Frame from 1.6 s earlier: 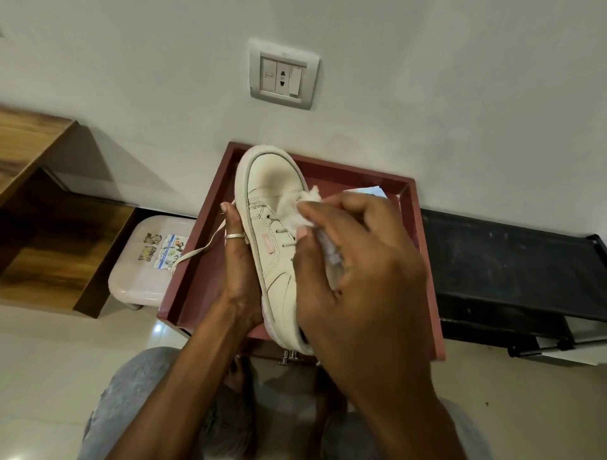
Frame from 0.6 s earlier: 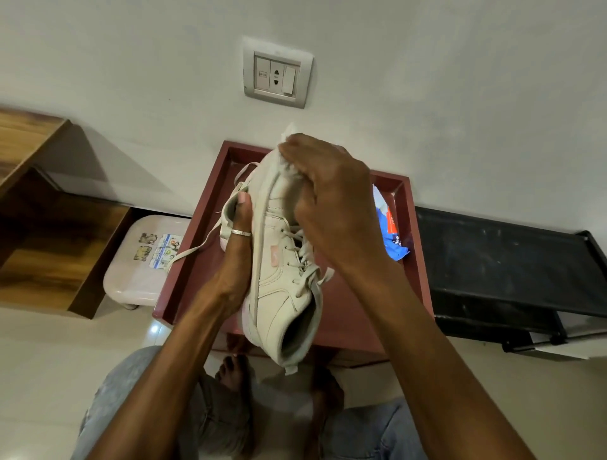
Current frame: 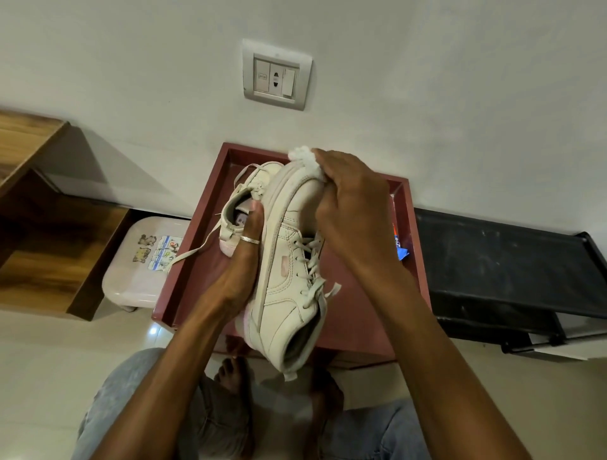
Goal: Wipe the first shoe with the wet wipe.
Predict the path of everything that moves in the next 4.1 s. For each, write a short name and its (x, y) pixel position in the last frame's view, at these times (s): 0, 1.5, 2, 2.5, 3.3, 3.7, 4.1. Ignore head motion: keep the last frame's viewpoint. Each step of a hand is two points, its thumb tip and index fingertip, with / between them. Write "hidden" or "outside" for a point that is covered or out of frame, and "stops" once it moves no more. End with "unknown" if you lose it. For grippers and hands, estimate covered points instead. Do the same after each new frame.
cream high-top sneaker: (289, 266) (290, 258) (292, 243) (295, 228) (395, 232) (319, 224) (313, 206)
white wet wipe: (306, 160) (330, 239) (359, 267) (340, 272) (410, 258) (318, 239) (314, 229)
right hand: (332, 183)/(311, 156) (339, 261)/(318, 248) (366, 270)/(361, 250) (316, 277)/(339, 248) (384, 266)/(423, 239) (319, 251)/(325, 241) (320, 243)/(324, 218)

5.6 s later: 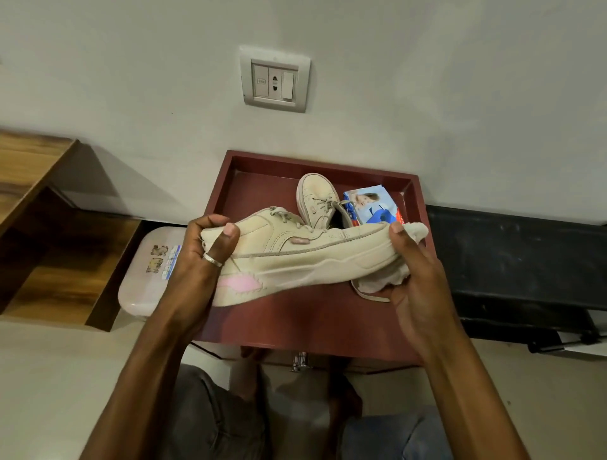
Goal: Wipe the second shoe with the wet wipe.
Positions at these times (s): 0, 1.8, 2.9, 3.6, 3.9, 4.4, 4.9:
cream high-top sneaker: (303, 254) (309, 297) (310, 293) (323, 295) (317, 298) stops
white wet wipe: (391, 266) (302, 265) (298, 261) (271, 268) (290, 264) (287, 262) (323, 259)
left hand: (232, 224)/(229, 217) (277, 265)/(280, 283) (252, 229)/(287, 255) (249, 227)/(293, 257) (251, 226)/(297, 262) stops
right hand: (396, 230)/(380, 227) (320, 293)/(303, 264) (315, 288)/(297, 264) (271, 291)/(262, 269) (307, 285)/(297, 257) (301, 295)/(293, 265) (341, 296)/(329, 267)

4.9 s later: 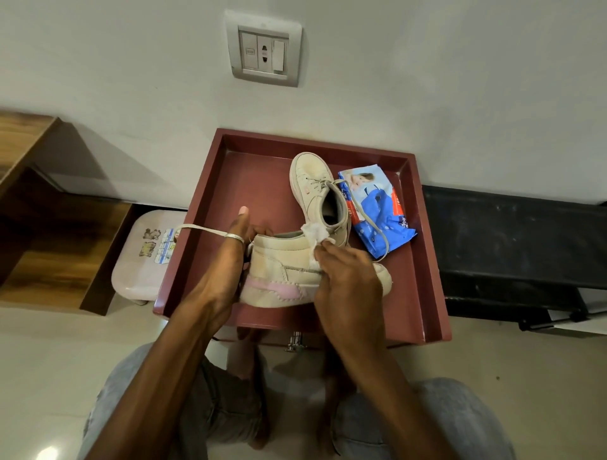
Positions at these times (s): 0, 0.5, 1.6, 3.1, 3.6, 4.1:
white wet wipe: (316, 239) (309, 243) (335, 272) (319, 281) (353, 277) (350, 290)
left hand: (244, 208)/(292, 239) (243, 208)/(288, 242) (255, 231)/(273, 224) (259, 230)/(275, 227) stops
right hand: (334, 275)/(322, 247) (332, 275)/(317, 248) (342, 296)/(328, 279) (325, 275)/(318, 268) (369, 259)/(356, 251) (360, 279)/(339, 267)

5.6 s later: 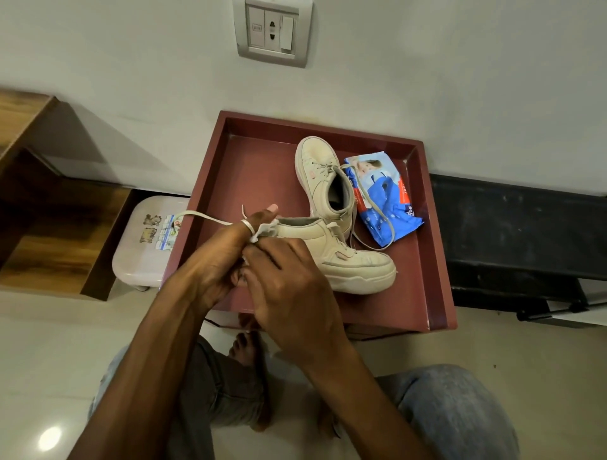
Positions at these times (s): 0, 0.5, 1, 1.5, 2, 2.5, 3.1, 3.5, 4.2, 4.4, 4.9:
cream high-top sneaker: (321, 257) (320, 255) (318, 252) (315, 254) (309, 251) (309, 253) stops
white wet wipe: (263, 233) (259, 235) (257, 239) (281, 243) (312, 247) (341, 259) (329, 258) (366, 263) (379, 262) (379, 263) (385, 262)
left hand: (285, 209)/(294, 230) (276, 209)/(286, 234) (268, 210)/(281, 230) (286, 201)/(288, 218) (272, 197)/(279, 220) (277, 199)/(281, 223) (274, 206)/(279, 225) stops
right hand: (259, 267)/(250, 248) (261, 274)/(250, 256) (282, 269)/(262, 255) (304, 270)/(285, 249) (335, 268)/(320, 254) (360, 263)/(347, 247) (338, 268)/(332, 257) (377, 264)/(368, 250) (395, 255)/(381, 242) (394, 258)/(379, 243) (397, 254)/(384, 241)

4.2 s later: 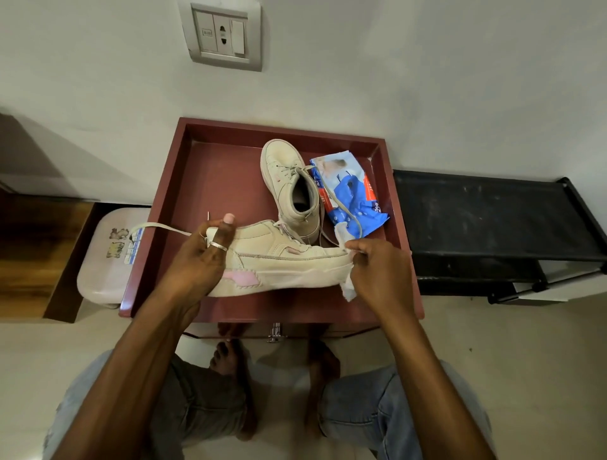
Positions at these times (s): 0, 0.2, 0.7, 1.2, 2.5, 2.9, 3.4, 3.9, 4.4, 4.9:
white wet wipe: (346, 260) (346, 260) (353, 259) (220, 258) (272, 275) (228, 278) (293, 270) (272, 284) (329, 256) (354, 248)
left hand: (235, 211)/(243, 232) (234, 209)/(244, 230) (234, 211)/(243, 230) (231, 221)/(245, 239) (239, 222)/(250, 234) (236, 229)/(249, 246) unknown
right hand: (361, 252)/(347, 240) (360, 255)/(345, 241) (364, 250)/(351, 239) (226, 305)/(205, 283) (296, 275)/(280, 270) (257, 283)/(240, 280) (311, 273)/(298, 259) (286, 279)/(268, 267) (341, 263)/(330, 246) (349, 254)/(347, 238)

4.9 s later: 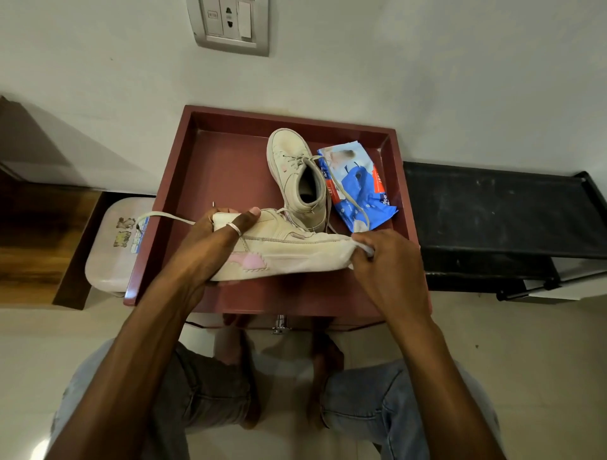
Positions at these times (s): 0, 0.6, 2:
right hand: (356, 248)/(354, 231) (358, 248)/(354, 233) (366, 255)/(356, 250)

